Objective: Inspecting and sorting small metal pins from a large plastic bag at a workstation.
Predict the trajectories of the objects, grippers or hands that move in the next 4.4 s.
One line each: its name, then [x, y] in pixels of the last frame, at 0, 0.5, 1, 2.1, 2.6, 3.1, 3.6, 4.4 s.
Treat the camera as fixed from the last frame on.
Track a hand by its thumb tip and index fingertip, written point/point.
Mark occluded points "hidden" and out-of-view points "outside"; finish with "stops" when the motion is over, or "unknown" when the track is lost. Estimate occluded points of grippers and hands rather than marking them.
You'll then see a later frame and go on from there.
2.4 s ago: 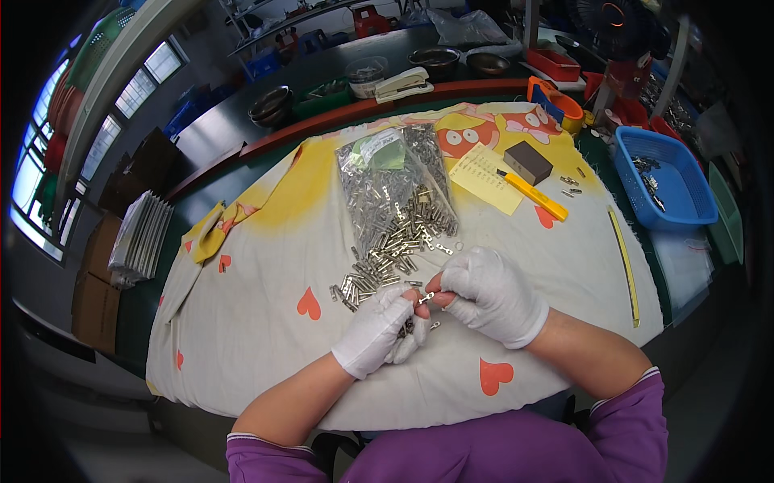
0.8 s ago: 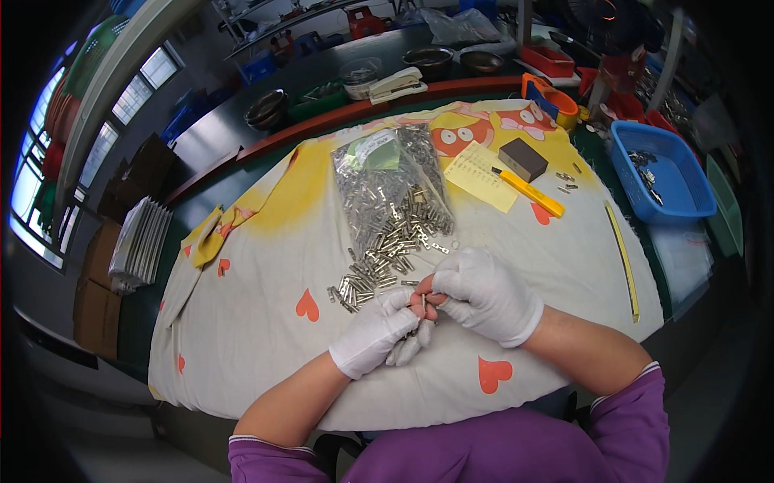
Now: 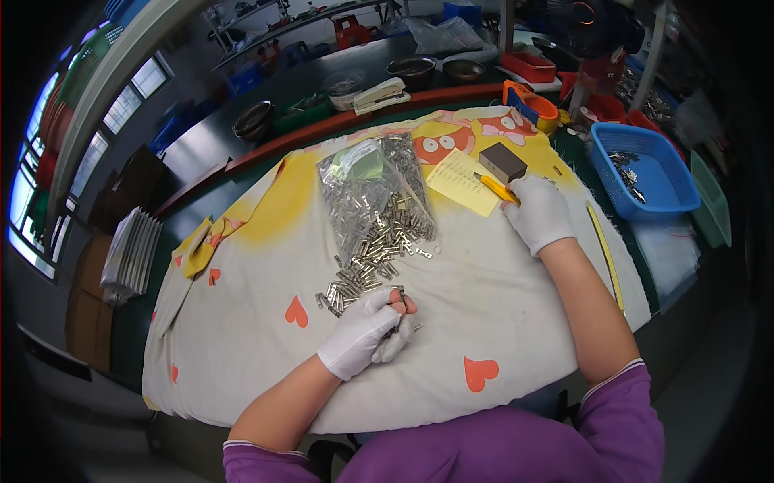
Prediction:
yellow utility knife: [503, 192] [444, 277] [433, 300] [431, 300] [427, 305] [431, 302] [430, 293] [504, 266]
small metal pin: [403, 296] [399, 294] [400, 295] [401, 295] [402, 298] [402, 297] [400, 294] [542, 172]
handful of metal pins: [391, 331] [390, 331] hidden hidden hidden hidden [385, 331] [376, 320]
left hand: [403, 305]/[406, 310] [401, 301]/[407, 306] [399, 306]/[399, 308] [400, 309]/[399, 311] [399, 309]/[396, 308] [397, 309]/[398, 309] [397, 302]/[401, 308] [378, 285]/[391, 304]
right hand: [509, 203]/[516, 194] [456, 283]/[445, 262] [441, 307]/[411, 283] [436, 309]/[421, 291] [435, 315]/[418, 298] [434, 313]/[417, 293] [435, 304]/[419, 284] [541, 179]/[540, 171]

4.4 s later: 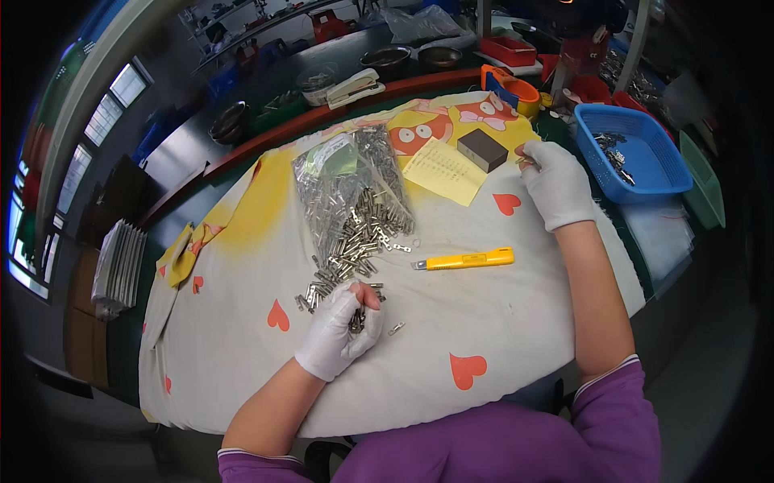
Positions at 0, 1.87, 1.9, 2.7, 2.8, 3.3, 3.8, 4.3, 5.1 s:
small metal pin: [524, 157] [504, 155] stops
handful of metal pins: [357, 320] [378, 334] [378, 334] [350, 312] [353, 312] [363, 309] [363, 308] [376, 329] [342, 307]
small metal pin: [397, 327] hidden hidden hidden hidden hidden hidden hidden [379, 321]
left hand: [356, 284]/[371, 302] [382, 295]/[391, 316] [382, 295]/[391, 315] [340, 277]/[355, 293] [347, 278]/[360, 292] [388, 303]/[384, 307] [387, 301]/[383, 306] [378, 290]/[387, 312] [334, 274]/[348, 284]
right hand: [523, 164]/[522, 156] [408, 307]/[401, 294] [408, 307]/[400, 295] [417, 292]/[416, 286] [418, 290]/[419, 286] [409, 301]/[408, 289] [411, 299]/[410, 287] [407, 302]/[409, 288] [405, 321]/[396, 311]

